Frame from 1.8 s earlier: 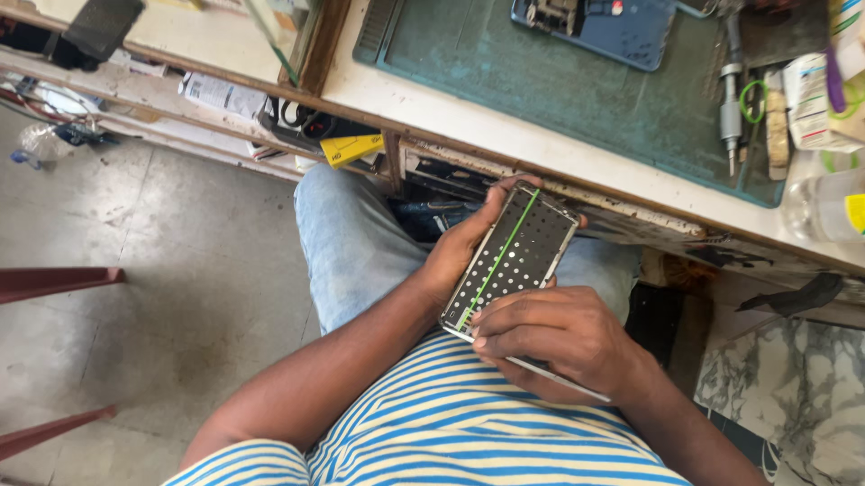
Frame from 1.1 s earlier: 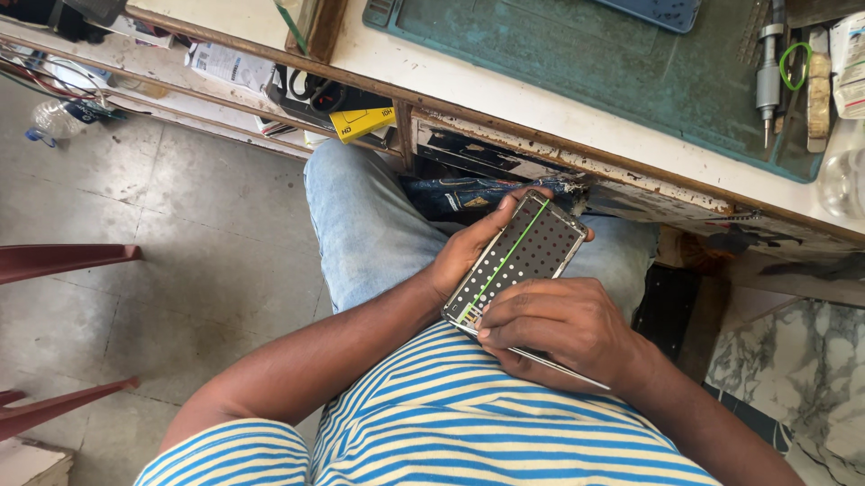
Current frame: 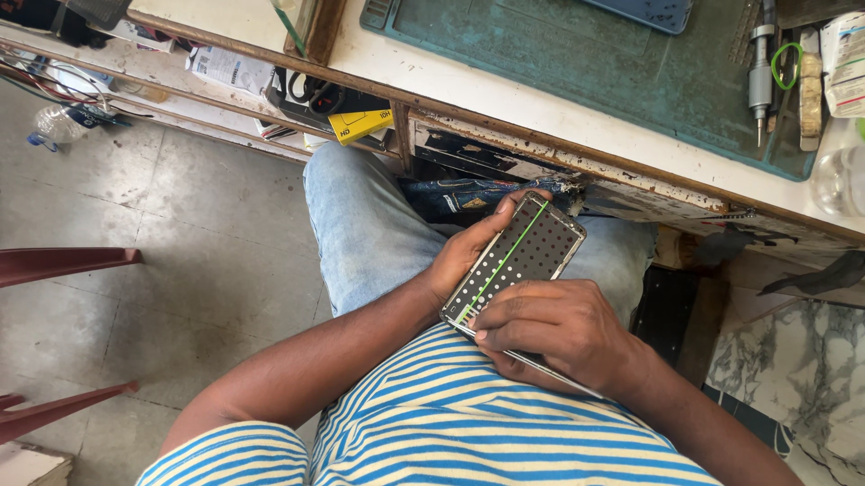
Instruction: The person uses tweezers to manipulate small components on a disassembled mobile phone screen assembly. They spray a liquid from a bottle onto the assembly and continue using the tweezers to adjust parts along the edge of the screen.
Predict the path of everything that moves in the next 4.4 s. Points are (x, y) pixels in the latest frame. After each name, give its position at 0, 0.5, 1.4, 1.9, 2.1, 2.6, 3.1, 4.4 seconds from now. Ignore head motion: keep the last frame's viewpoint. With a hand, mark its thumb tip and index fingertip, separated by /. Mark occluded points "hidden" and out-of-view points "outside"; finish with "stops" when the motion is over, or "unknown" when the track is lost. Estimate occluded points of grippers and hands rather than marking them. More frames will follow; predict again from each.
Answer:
perforated phone screen assembly with green band: (514, 266) (513, 269) (515, 269) (515, 270) (514, 266) (511, 261) (504, 247) (501, 239)
metal tweezers: (526, 359) (526, 356) (509, 364) (510, 364) (524, 356) (520, 358) (514, 373) (522, 361)
left hand: (505, 199)/(546, 195) (506, 201)/(549, 199) (509, 204)/(549, 200) (510, 204)/(549, 199) (505, 200)/(546, 195) (501, 195)/(542, 189) (478, 179)/(523, 167) (467, 173)/(509, 156)
right hand: (480, 353)/(485, 348) (481, 351)/(484, 343) (468, 349)/(469, 331) (472, 349)/(473, 334) (480, 343)/(485, 334) (475, 347)/(480, 335) (476, 362)/(471, 343) (480, 346)/(494, 337)

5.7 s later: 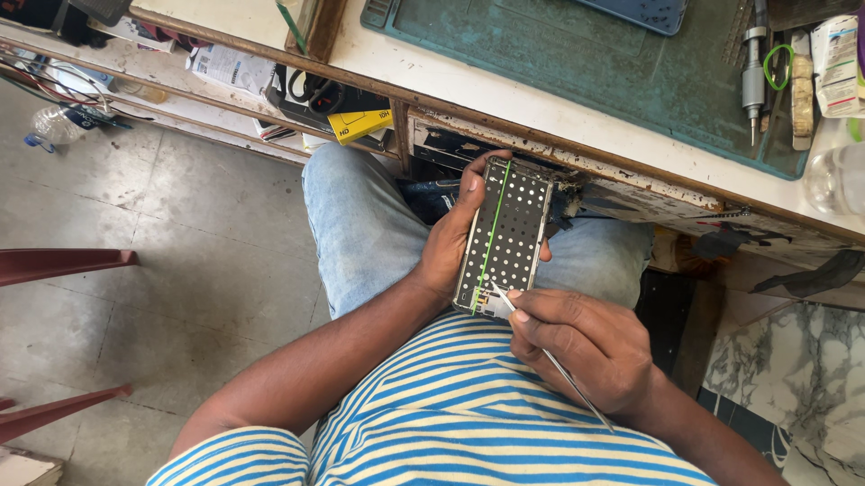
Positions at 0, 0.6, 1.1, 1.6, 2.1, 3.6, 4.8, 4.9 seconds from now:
perforated phone screen assembly with green band: (503, 239) (502, 243) (492, 245) (486, 240) (496, 238) (508, 200) (584, 92) (582, 82)
metal tweezers: (551, 358) (578, 340) (666, 295) (674, 290) (591, 341) (587, 355) (719, 73) (703, 62)
left hand: (468, 173)/(508, 151) (470, 176)/(513, 154) (452, 178)/(497, 150) (440, 175)/(485, 142) (458, 170)/(500, 146) (436, 146)/(481, 92) (518, 116)/(494, 52) (521, 123)/(486, 44)
right hand: (504, 336)/(521, 323) (526, 321)/(543, 305) (621, 278)/(632, 266) (632, 274)/(629, 255) (527, 323)/(515, 307) (499, 311)/(524, 285) (672, 85)/(660, 84) (665, 76)/(660, 81)

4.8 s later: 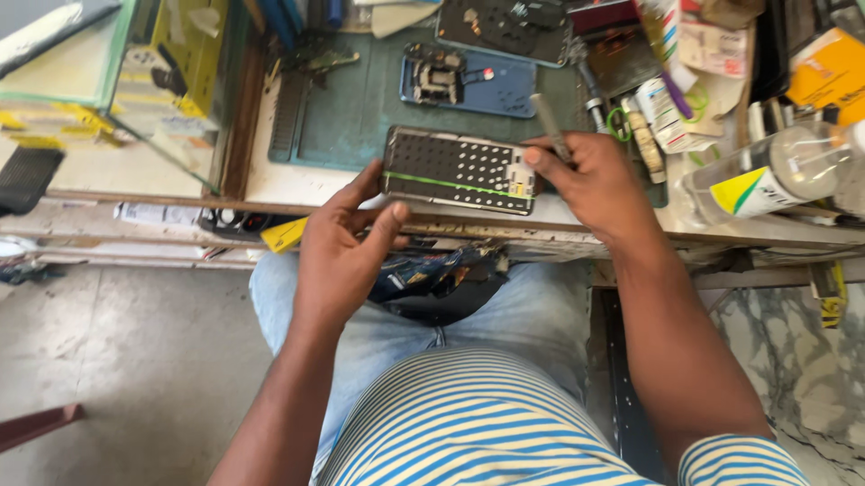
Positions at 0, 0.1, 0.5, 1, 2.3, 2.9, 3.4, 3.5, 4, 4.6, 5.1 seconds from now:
perforated phone screen assembly with green band: (458, 171) (456, 162) (449, 160) (452, 167) (458, 155) (453, 139) (467, 146) (470, 155) (468, 163) stops
metal tweezers: (557, 139) (546, 130) (527, 124) (591, 97) (607, 192) (602, 190) (610, 187) (609, 186) (598, 197) (587, 193) (571, 204)
left hand: (404, 205)/(377, 154) (410, 209)/(369, 149) (410, 205)/(372, 116) (413, 206)/(380, 137) (459, 194)/(445, 120) (451, 131)/(454, 133) (478, 177)/(456, 111) (477, 189)/(462, 121) (477, 200)/(462, 124) (472, 201)/(457, 134) (473, 200)/(457, 134)
right hand: (525, 153)/(519, 151) (521, 145)/(521, 147) (506, 135)/(514, 134) (578, 112)/(558, 131) (566, 183)/(575, 171) (564, 182)/(572, 171) (574, 174)/(579, 162) (573, 175)/(580, 158) (550, 183)/(563, 177) (541, 181)/(551, 174) (536, 180)/(550, 175)

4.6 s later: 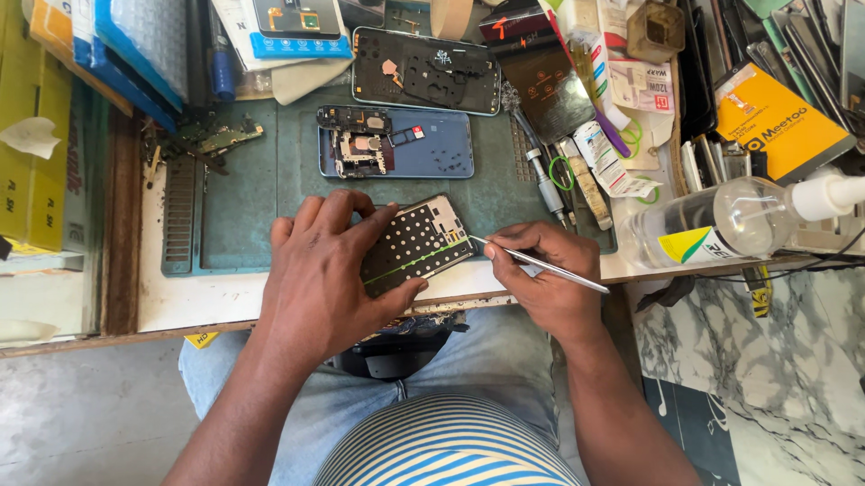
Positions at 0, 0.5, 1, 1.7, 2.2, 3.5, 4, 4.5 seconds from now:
perforated phone screen assembly with green band: (404, 247) (404, 246) (401, 248) (400, 243) (418, 258) (397, 245) stops
metal tweezers: (538, 263) (522, 282) (533, 275) (539, 265) (544, 285) (530, 275) (511, 276) (526, 261)
left hand: (414, 289)/(389, 211) (415, 289)/(389, 211) (415, 289)/(389, 210) (414, 286)/(391, 210) (429, 297)/(405, 220) (410, 288)/(384, 208) stops
right hand: (488, 250)/(498, 242) (483, 253)/(497, 250) (487, 249)/(505, 251) (485, 243)/(498, 234) (497, 258)/(510, 252) (481, 246)/(498, 248) (471, 244)/(489, 244) (475, 234)/(487, 234)

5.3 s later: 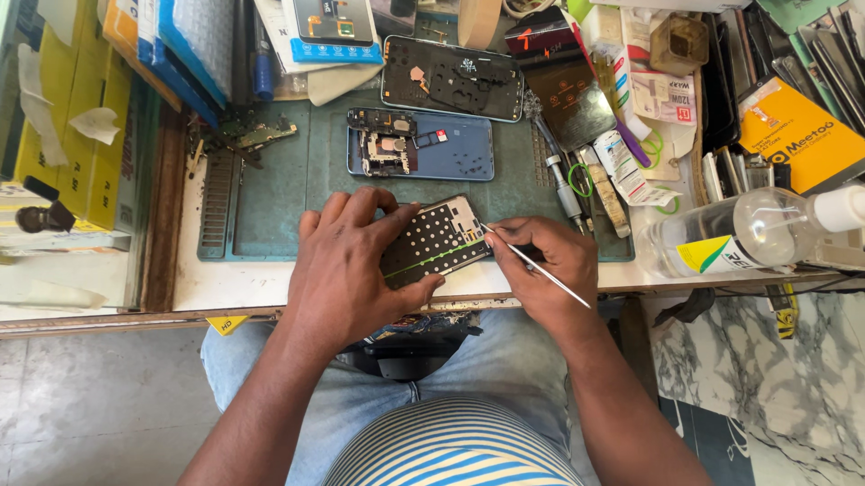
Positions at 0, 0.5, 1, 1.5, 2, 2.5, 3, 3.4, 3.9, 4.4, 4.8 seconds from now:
metal tweezers: (534, 265) (534, 267) (548, 266) (543, 266) (537, 266) (531, 266) (528, 263) (570, 261) (539, 219) stops
clear spray bottle: (743, 235) (743, 235) (743, 235) (743, 235) (743, 235) (743, 235) (743, 235) (743, 235) (743, 235) (762, 240) (774, 299)
left hand: (432, 287)/(409, 208) (432, 288)/(408, 209) (431, 289)/(408, 211) (429, 289)/(408, 210) (430, 288)/(409, 209) (431, 289)/(408, 208) (433, 290)/(410, 208) (434, 288)/(411, 205) (411, 336)/(356, 196) (408, 317)/(342, 230) (392, 299)/(332, 203)
right hand: (490, 238)/(502, 238) (490, 239)/(504, 239) (499, 247)/(506, 246) (493, 241)/(504, 239) (490, 239)/(504, 241) (486, 235)/(500, 236) (485, 232)/(498, 228) (514, 231)/(521, 223) (582, 228)/(628, 219) (699, 232)/outside (678, 302)/outside

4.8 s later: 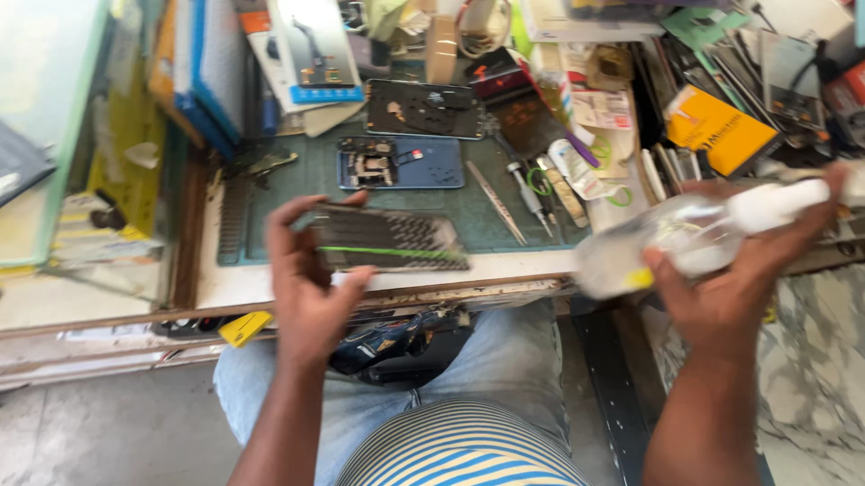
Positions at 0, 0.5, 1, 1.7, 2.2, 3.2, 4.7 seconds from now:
perforated phone screen assembly with green band: (391, 239) (345, 294) (343, 291) (345, 292) (346, 299) (399, 342) (382, 384)
clear spray bottle: (680, 240) (515, 378) (477, 368) (476, 371) (480, 370) (482, 355) (496, 327)
left hand: (374, 269)/(323, 203) (281, 278)/(300, 221) (283, 278)/(293, 216) (289, 281)/(298, 217) (286, 280)/(306, 221) (352, 284)/(388, 255) (392, 298)/(444, 310)
right hand: (613, 259)/(776, 185) (545, 375)/(527, 230) (457, 401)/(445, 313) (456, 405)/(440, 314) (460, 398)/(443, 306) (456, 382)/(432, 293) (471, 355)/(433, 274)

